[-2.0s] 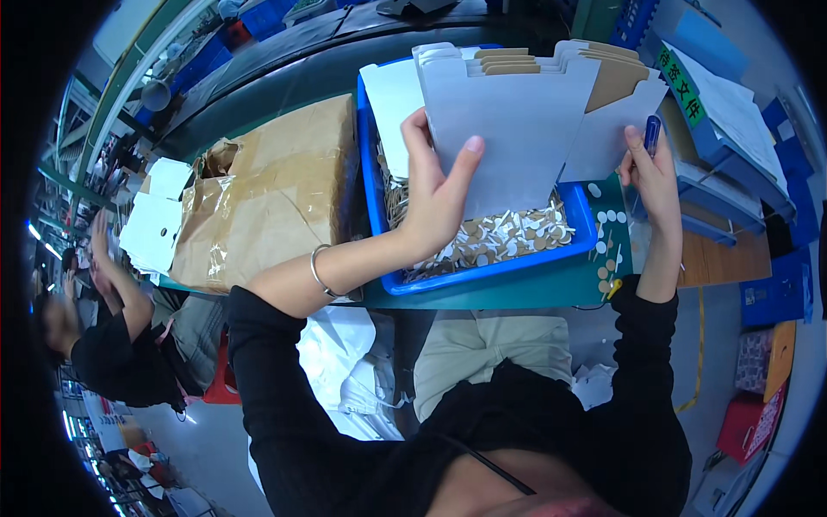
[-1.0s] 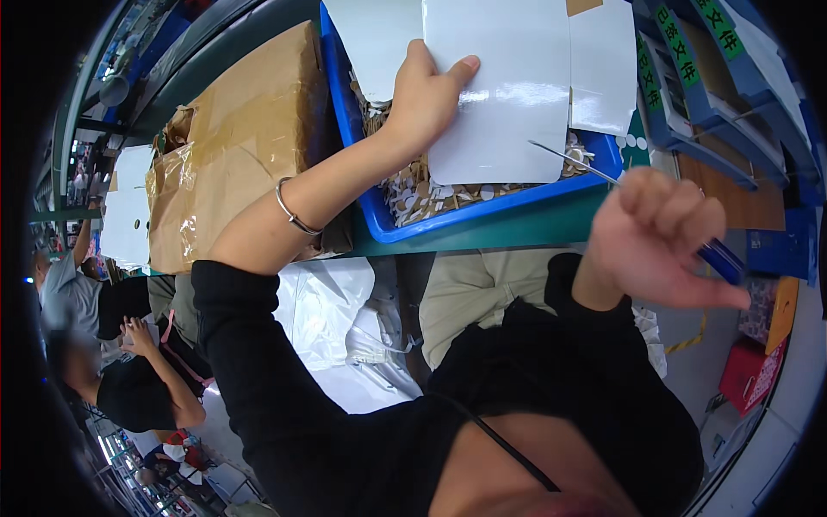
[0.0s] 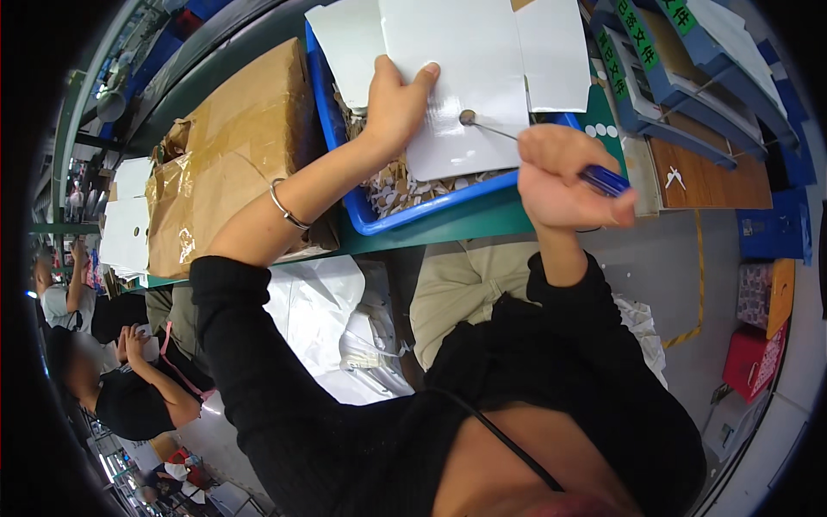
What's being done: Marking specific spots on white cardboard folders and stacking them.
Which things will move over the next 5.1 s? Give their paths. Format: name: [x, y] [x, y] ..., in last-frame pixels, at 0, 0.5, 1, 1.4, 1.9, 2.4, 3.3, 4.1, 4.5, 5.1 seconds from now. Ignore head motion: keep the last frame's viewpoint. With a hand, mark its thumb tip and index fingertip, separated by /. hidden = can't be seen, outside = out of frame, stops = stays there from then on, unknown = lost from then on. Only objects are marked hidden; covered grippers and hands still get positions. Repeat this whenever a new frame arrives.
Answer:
blue-handled screwdriver: [549, 153] [541, 181] [671, 229] [653, 221] [632, 214] [613, 208] [532, 190] [671, 240] [679, 230] [678, 226]
stack of white cardboard blanks: [481, 67] [488, 69] [489, 65] [530, 57] [484, 24] [485, 65] [482, 73] [494, 16] outside [725, 39]
left hand: [436, 68]/[412, 83] [442, 69]/[417, 86] [435, 57]/[422, 72] [438, 42]/[455, 59] [403, 12]/[419, 17] [428, 53]/[413, 59] [432, 68]/[416, 76] [404, 28]/[406, 35] unknown
right hand: [647, 203]/[567, 181] [629, 208]/[553, 190] [705, 335]/[678, 280] [534, 152]/[536, 135] [534, 154]/[541, 145] [730, 292]/[674, 264] [644, 260]/[564, 232] [687, 326]/[654, 270] [710, 320]/[676, 272] [721, 281]/[687, 255]

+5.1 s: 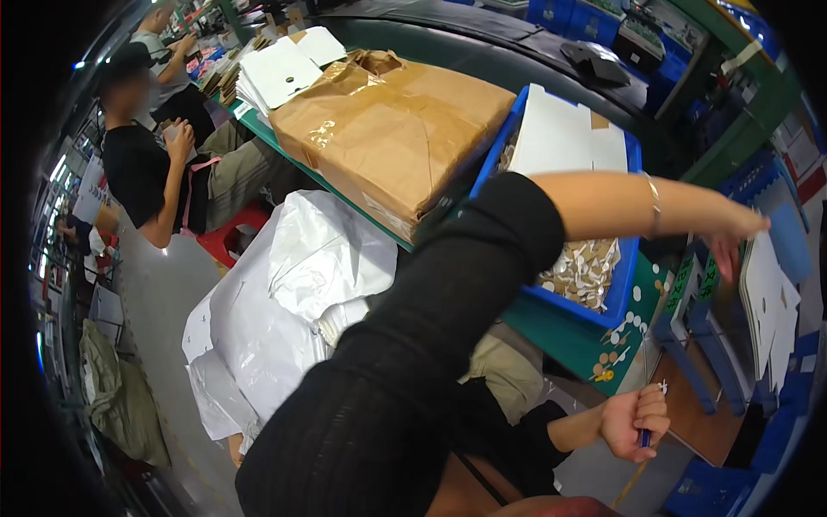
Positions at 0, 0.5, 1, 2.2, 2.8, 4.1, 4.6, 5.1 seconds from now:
blue-handled screwdriver: [645, 403] [615, 216] [591, 198] [664, 258] [612, 301] [578, 284] [588, 291] [581, 290]
stack of white cardboard blanks: [566, 140] [566, 148] [525, 129] [605, 210] [573, 214] [559, 216] [562, 220] [568, 227]
left hand: [761, 227]/[740, 250] [543, 129]/[530, 123] [551, 125]/[534, 118] [534, 222]/[524, 201] [536, 194]/[512, 184] [535, 196]/[517, 186] [535, 194]/[523, 180] [536, 199]/[526, 175]
right hand: [652, 458]/[638, 428] [597, 204]/[613, 204] [570, 193]/[594, 191] [649, 240]/[663, 225] [667, 373]/[626, 329] [630, 329]/[591, 311] [639, 344]/[601, 323] [619, 340]/[580, 316]

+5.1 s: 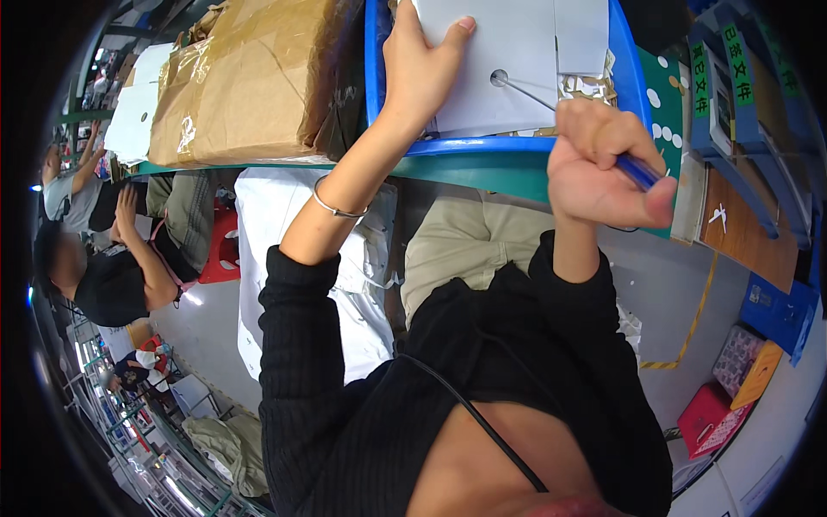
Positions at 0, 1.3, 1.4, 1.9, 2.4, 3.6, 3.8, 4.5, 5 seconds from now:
blue-handled screwdriver: [584, 132] [743, 261] [706, 192] [660, 153] [620, 125] [548, 163] [533, 166] [563, 174] [569, 176]
stack of white cardboard blanks: [517, 41] [485, 2] outside [506, 21] [257, 34] [459, 43] [465, 51] [490, 46] [499, 44]
left hand: [461, 27]/[434, 6] outside outside [433, 0]/[462, 7] outside [430, 32]/[408, 20] [427, 30]/[401, 15] [456, 70]/[422, 27] [455, 74]/[425, 28]
right hand: [673, 207]/[597, 169] [734, 333]/[728, 268] [646, 132]/[678, 164] [604, 125]/[626, 91] [593, 106]/[583, 56] [637, 221]/[583, 209] [606, 221]/[557, 206] [653, 237]/[593, 215] [655, 246]/[594, 220]

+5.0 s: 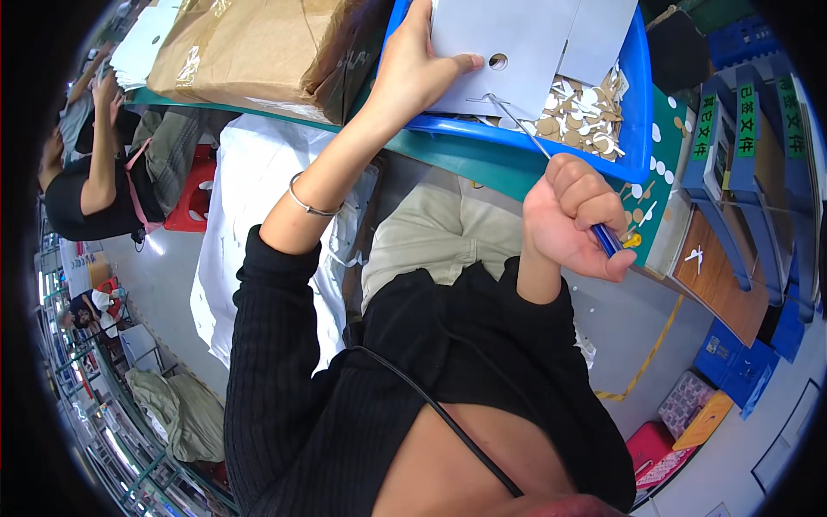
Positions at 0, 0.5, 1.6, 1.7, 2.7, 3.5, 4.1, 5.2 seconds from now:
blue-handled screwdriver: [562, 178] [565, 163] [594, 100] [592, 97] [530, 109] [754, 353] [704, 307] [596, 22]
stack of white cardboard blanks: [530, 32] [535, 32] outside outside [156, 25] [147, 26] [147, 26] hidden
left hand: [470, 62]/[454, 12] [466, 54]/[451, 3] outside outside [129, 38]/[113, 58] unknown
right hand: [636, 262]/[578, 227] [647, 230]/[577, 199] [569, 95]/[585, 79] [566, 90]/[582, 79] [492, 96]/[505, 102] [715, 435]/[710, 348] [720, 316]/[702, 294] [597, 26]/[589, 2]

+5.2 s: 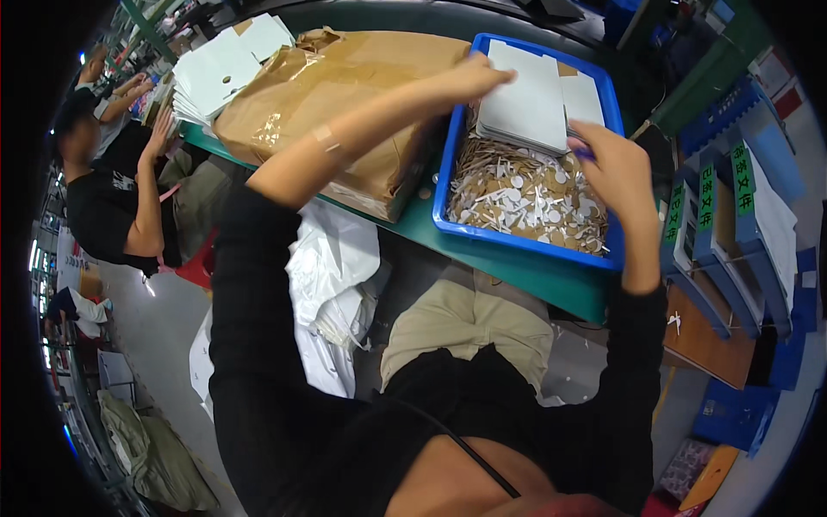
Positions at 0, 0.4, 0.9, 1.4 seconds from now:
blue-handled screwdriver: [588, 151] [584, 148] [602, 127] [704, 219]
stack of white cardboard blanks: [536, 97] [529, 97] [547, 87] [630, 150]
left hand: [498, 65]/[480, 72] [504, 67]/[496, 73] [531, 69]/[521, 58] [568, 134]/[568, 104]
right hand: [588, 154]/[583, 135] [568, 148]/[561, 135] [597, 112]/[599, 91] [704, 181]/[705, 176]

